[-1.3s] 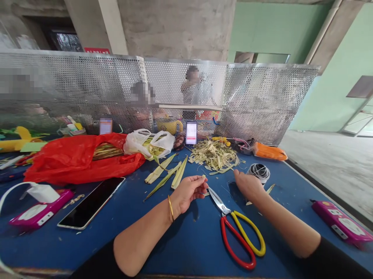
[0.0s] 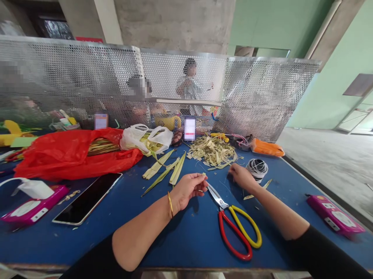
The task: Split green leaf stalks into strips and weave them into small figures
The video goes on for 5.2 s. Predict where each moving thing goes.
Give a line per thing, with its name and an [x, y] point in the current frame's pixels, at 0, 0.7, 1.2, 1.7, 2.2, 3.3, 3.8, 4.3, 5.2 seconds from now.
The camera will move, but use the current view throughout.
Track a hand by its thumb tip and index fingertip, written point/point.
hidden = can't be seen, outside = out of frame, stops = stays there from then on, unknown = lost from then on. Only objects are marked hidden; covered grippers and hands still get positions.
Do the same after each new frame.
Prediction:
scissors with red and yellow handles: [232, 219] [232, 219] [232, 219] [232, 219] [232, 219] [255, 213] [238, 203] [236, 211] [236, 211]
black and white thread spool: [256, 169] [247, 165] [237, 167] [235, 169] [245, 166] stops
length of thin white thread: hidden hidden hidden hidden hidden [209, 175] [200, 170] [201, 172] [229, 172]
left hand: [206, 176]/[207, 180] [209, 179]/[209, 182] [210, 180]/[210, 184] [203, 175]/[203, 177] [201, 173]/[200, 176] [203, 175]/[202, 177] [205, 176]/[204, 180] [206, 172]/[202, 177] [198, 168]/[196, 172]
right hand: [230, 171]/[229, 173] [223, 174]/[223, 178] [208, 206]/[211, 212] [229, 167]/[232, 163] [238, 164]/[246, 158] [257, 205]/[242, 210] [229, 197]/[228, 195] [210, 182]/[206, 175] [242, 152]/[238, 154]

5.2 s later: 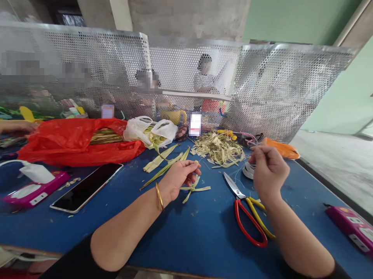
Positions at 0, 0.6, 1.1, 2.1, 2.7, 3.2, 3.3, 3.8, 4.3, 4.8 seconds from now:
partly woven leaf figure: [194, 188] [194, 188] [194, 188] [206, 177] [207, 174] [209, 177] [209, 177] [209, 176] [208, 178] [211, 187]
length of thin white thread: [236, 172] [219, 190] [220, 191] [220, 192] [220, 192] [220, 195] stops
left hand: [201, 164]/[199, 169] [210, 173]/[208, 169] [210, 179]/[201, 172] [210, 169]/[206, 180] [211, 171]/[211, 171] [213, 175]/[216, 176] [212, 175]/[217, 176] [213, 174]/[212, 175] [213, 178]/[213, 180] [212, 184]/[211, 190]
right hand: [254, 150]/[249, 153] [216, 169]/[213, 168] [218, 167]/[219, 173] [214, 170]/[213, 174] [218, 168]/[218, 173] [212, 172]/[214, 176] [212, 171]/[214, 177] [218, 169]/[218, 167] [213, 176]/[211, 182] [210, 178]/[215, 180]

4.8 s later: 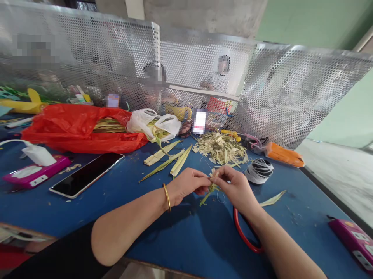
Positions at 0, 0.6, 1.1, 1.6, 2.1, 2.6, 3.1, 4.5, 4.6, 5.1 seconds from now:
partly woven leaf figure: [212, 187] [214, 179] [212, 178] [207, 178] [208, 179] [205, 176] [206, 181] [202, 175] [203, 175] [206, 176]
left hand: [213, 183]/[211, 189] [219, 178]/[218, 177] [218, 177]/[211, 174] [213, 177]/[208, 175] [215, 177]/[211, 181] [209, 175]/[208, 180] [211, 183]/[209, 187] [208, 171]/[207, 178] [210, 173]/[207, 179] [212, 178]/[210, 182]
right hand: [211, 177]/[216, 180] [217, 171]/[221, 166] [215, 172]/[219, 168] [214, 175]/[209, 177] [216, 176]/[211, 181] [218, 175]/[211, 165] [217, 181]/[210, 185] [215, 180]/[206, 164] [216, 180]/[206, 166] [216, 176]/[212, 180]

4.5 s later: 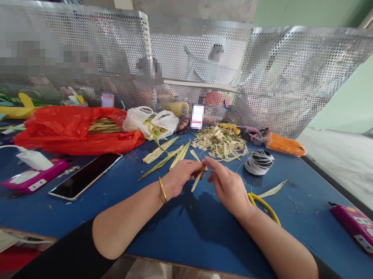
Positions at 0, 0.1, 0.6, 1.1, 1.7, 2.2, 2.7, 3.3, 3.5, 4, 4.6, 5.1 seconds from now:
partly woven leaf figure: [201, 170] [201, 170] [205, 170] [207, 170] [199, 167] [201, 169] [204, 175] [205, 177] [208, 184] [205, 183] [211, 182] [199, 161]
length of thin white thread: hidden hidden [221, 188] [222, 190] [220, 184] [219, 182] [217, 169] [218, 169] [217, 173] [217, 173] [220, 170] [207, 174]
left hand: [207, 166]/[206, 172] [208, 167]/[207, 174] [211, 172]/[209, 177] [209, 175]/[209, 179] [205, 166]/[204, 173] [205, 166]/[206, 170] [209, 171]/[209, 176] [212, 177]/[209, 181] [215, 184]/[212, 189] [215, 181]/[209, 186] [219, 184]/[214, 188] [206, 161]/[204, 168]
right hand: [214, 174]/[204, 159] [215, 174]/[204, 160] [215, 170]/[211, 175] [210, 173]/[214, 181] [228, 167]/[226, 171] [224, 171]/[222, 174] [219, 164]/[223, 168] [226, 160]/[227, 166] [223, 162]/[225, 167] [224, 162]/[225, 166] [226, 160]/[226, 164] [211, 181]/[211, 185]

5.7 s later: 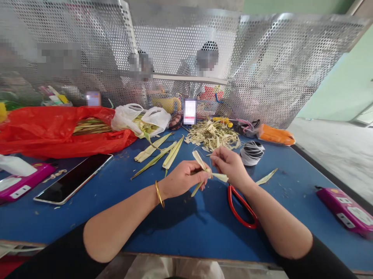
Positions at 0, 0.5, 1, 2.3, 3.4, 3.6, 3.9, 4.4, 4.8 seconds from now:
partly woven leaf figure: [205, 171] [193, 158] [199, 161] [202, 170] [195, 158] [192, 158] [193, 158] [200, 168] [198, 161]
length of thin white thread: [210, 163] [198, 170] hidden hidden hidden hidden hidden hidden hidden
left hand: [211, 174]/[209, 179] [197, 161]/[195, 166] [203, 162]/[202, 167] [204, 174]/[202, 179] [202, 159]/[199, 165] [198, 157]/[197, 162] [197, 157]/[196, 163] [201, 172]/[197, 178] [202, 160]/[201, 166]
right hand: [210, 159]/[213, 163] [201, 172]/[204, 177] [206, 165]/[209, 169] [208, 164]/[210, 168] [207, 163]/[211, 167] [201, 165]/[206, 171] [200, 164]/[203, 169] [209, 165]/[208, 168] [201, 165]/[207, 170]

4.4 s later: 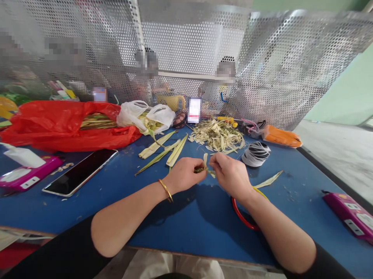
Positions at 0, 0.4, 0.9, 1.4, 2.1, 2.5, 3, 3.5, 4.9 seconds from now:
partly woven leaf figure: [205, 167] [203, 160] [198, 159] [196, 161] [200, 165] stops
length of thin white thread: hidden hidden [205, 164] [216, 157] hidden hidden hidden hidden hidden
left hand: [205, 171]/[201, 177] [207, 160]/[205, 165] [201, 162]/[200, 166] [200, 159]/[200, 163] [203, 160]/[204, 162] [202, 158]/[203, 158] [204, 159]/[204, 160] [204, 161]/[203, 164] [205, 163]/[202, 170]
right hand: [213, 164]/[212, 168] [205, 165]/[211, 170] [207, 164]/[210, 167] [234, 144]/[236, 147] [200, 170]/[200, 172] [204, 163]/[207, 171] [202, 165]/[207, 171] [215, 160]/[213, 155] [206, 159]/[210, 170]

